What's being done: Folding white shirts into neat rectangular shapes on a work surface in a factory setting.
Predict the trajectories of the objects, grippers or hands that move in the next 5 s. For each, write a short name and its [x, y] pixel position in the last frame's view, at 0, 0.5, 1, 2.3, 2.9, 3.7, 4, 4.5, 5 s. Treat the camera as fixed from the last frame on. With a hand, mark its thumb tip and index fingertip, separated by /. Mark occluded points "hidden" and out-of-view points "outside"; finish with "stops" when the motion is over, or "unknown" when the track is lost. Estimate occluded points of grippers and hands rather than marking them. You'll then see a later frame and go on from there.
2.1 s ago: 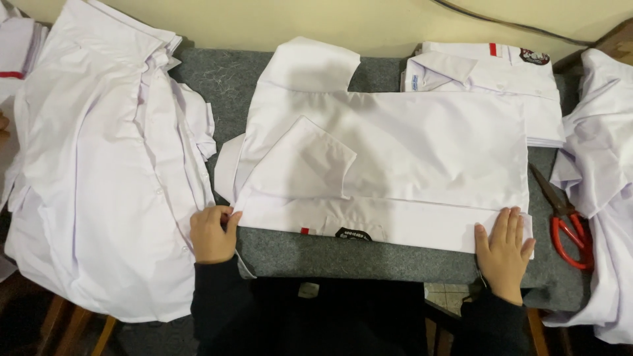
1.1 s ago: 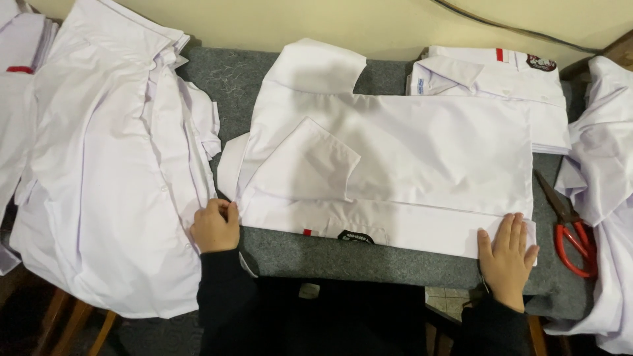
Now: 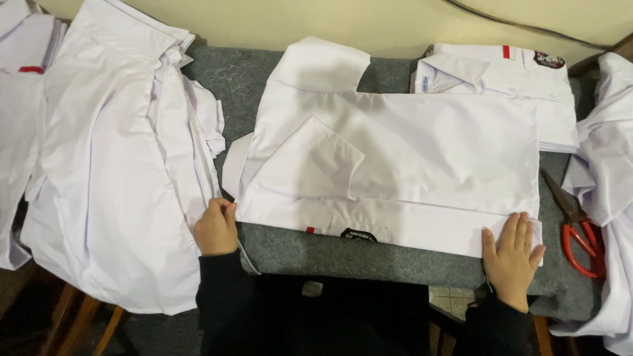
left hand: [231, 204]/[226, 209] [228, 211]/[235, 209] [232, 205]/[228, 211] [240, 209]/[230, 198] [277, 176]/[265, 179] [274, 169]/[267, 169] [302, 179]/[292, 164] [359, 225]/[360, 202] [360, 226]/[359, 198]
right hand: [487, 229]/[518, 214] [487, 229]/[517, 214] [487, 229]/[518, 214] [538, 247]/[564, 239] [511, 216]/[510, 218] [511, 201]/[510, 212] [481, 204]/[495, 193] [362, 230]/[365, 203] [375, 232]/[382, 202]

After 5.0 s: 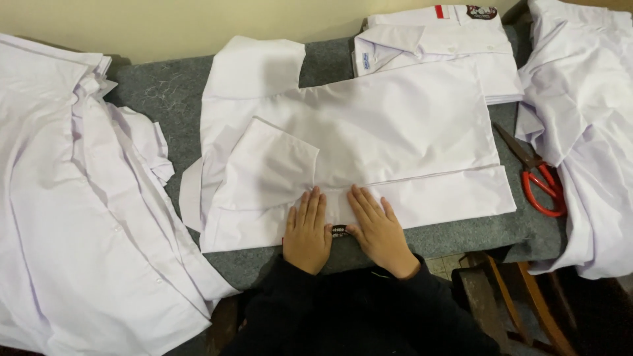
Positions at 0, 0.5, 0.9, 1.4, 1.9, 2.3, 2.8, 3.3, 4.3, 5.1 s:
left hand: [330, 222]/[323, 195] [331, 224]/[324, 196] [329, 226]/[324, 197] [235, 228]/[234, 218] [207, 234]/[201, 240] [202, 232]/[199, 243] [189, 240]/[196, 241] [195, 251]/[198, 245] [250, 224]/[239, 214] [299, 222]/[304, 211]
right hand: [346, 225]/[347, 194] [421, 203]/[432, 177] [455, 191]/[478, 170] [455, 192]/[483, 170] [454, 192]/[481, 170] [454, 192]/[481, 170] [454, 192]/[481, 171] [455, 193]/[482, 171] [455, 194]/[482, 172] [365, 206]/[375, 175]

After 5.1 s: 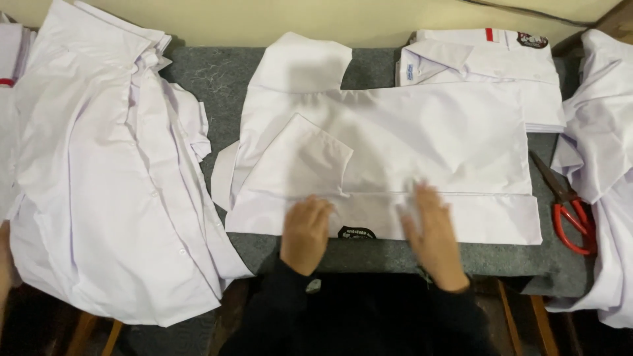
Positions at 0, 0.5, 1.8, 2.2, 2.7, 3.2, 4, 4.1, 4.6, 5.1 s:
left hand: [326, 216]/[333, 206] [350, 223]/[352, 195] [263, 150]/[256, 153] [287, 143]/[274, 143] [313, 156]/[311, 152] [307, 157]/[306, 125] [276, 129]/[270, 124] [279, 138]/[271, 135] [271, 150]/[271, 143] [265, 179]/[262, 169]
right hand: [395, 210]/[408, 182] [363, 230]/[366, 199] [378, 172]/[377, 175] [340, 153]/[356, 150] [309, 167]/[310, 148] [313, 174]/[329, 142] [345, 157]/[360, 146] [339, 160]/[357, 148] [344, 169]/[350, 160] [334, 217]/[320, 211]

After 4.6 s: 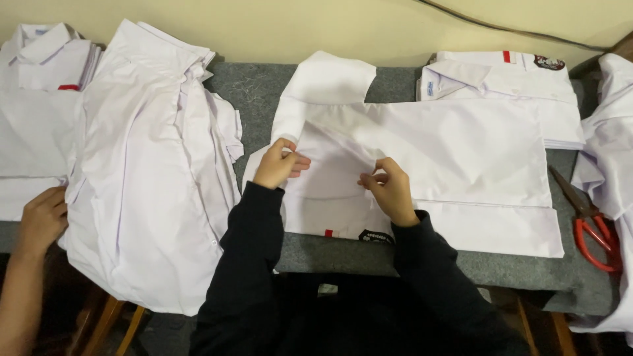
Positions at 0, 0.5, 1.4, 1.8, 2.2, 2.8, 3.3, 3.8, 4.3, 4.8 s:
left hand: [297, 156]/[297, 150] [289, 183]/[287, 174] [319, 192]/[320, 181] [322, 198]/[311, 172] [318, 192]/[296, 160] [277, 239]/[271, 232] [278, 231]/[273, 233] [257, 232]/[255, 234] [221, 121]/[215, 123] [236, 72]/[221, 26]
right hand: [364, 176]/[370, 168] [352, 221]/[340, 214] [326, 208]/[326, 184] [321, 217]/[332, 190] [323, 221]/[340, 191] stops

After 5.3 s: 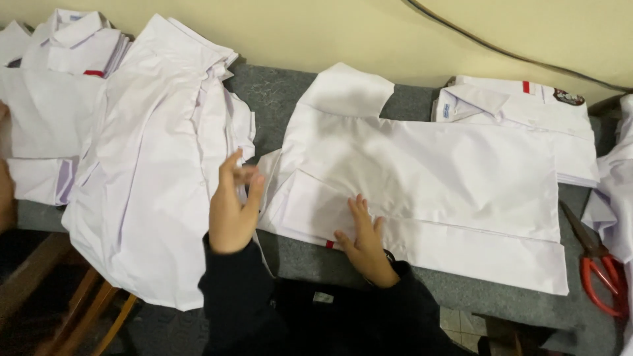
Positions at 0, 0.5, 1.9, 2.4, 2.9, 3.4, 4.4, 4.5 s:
white short-sleeved shirt: [408, 185] [411, 186] [402, 211] [406, 212] [399, 210] stops
left hand: [260, 178]/[241, 153] [260, 227]/[241, 215] [260, 242]/[247, 227] [277, 154]/[269, 146] [294, 132]/[282, 135] [295, 135]/[283, 140] [268, 137]/[272, 149] [258, 140]/[263, 153]
right hand: [337, 231]/[351, 199] [558, 287]/[561, 282] [553, 298]/[576, 305] [575, 204]/[591, 197] [546, 171]/[549, 180] [547, 174]/[553, 187] stops

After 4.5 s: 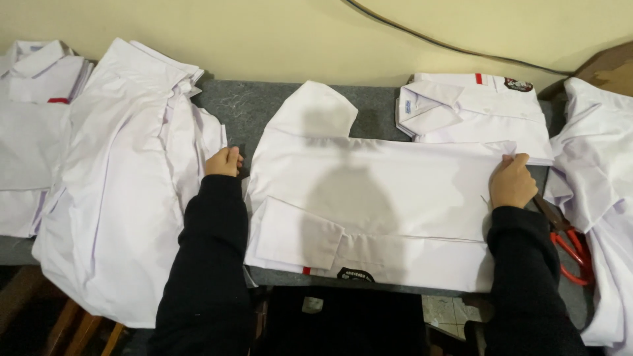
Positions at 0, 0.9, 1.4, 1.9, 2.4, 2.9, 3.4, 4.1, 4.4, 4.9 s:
left hand: [234, 148]/[240, 160] [241, 230]/[231, 243] [247, 235]/[240, 246] [242, 240]/[238, 250] [241, 244]/[235, 249] [264, 156]/[248, 166] [259, 144]/[252, 157] [270, 136]/[260, 139] [272, 135]/[261, 141] [269, 136]/[261, 135]
right hand: [510, 158]/[516, 163] [512, 156]/[519, 158] [290, 143]/[284, 135] [263, 140]/[267, 140] [260, 134]/[260, 123] [319, 141]/[318, 131] [433, 171]/[448, 156] [477, 157]/[496, 144] [467, 161]/[492, 145] [499, 159]/[512, 154]

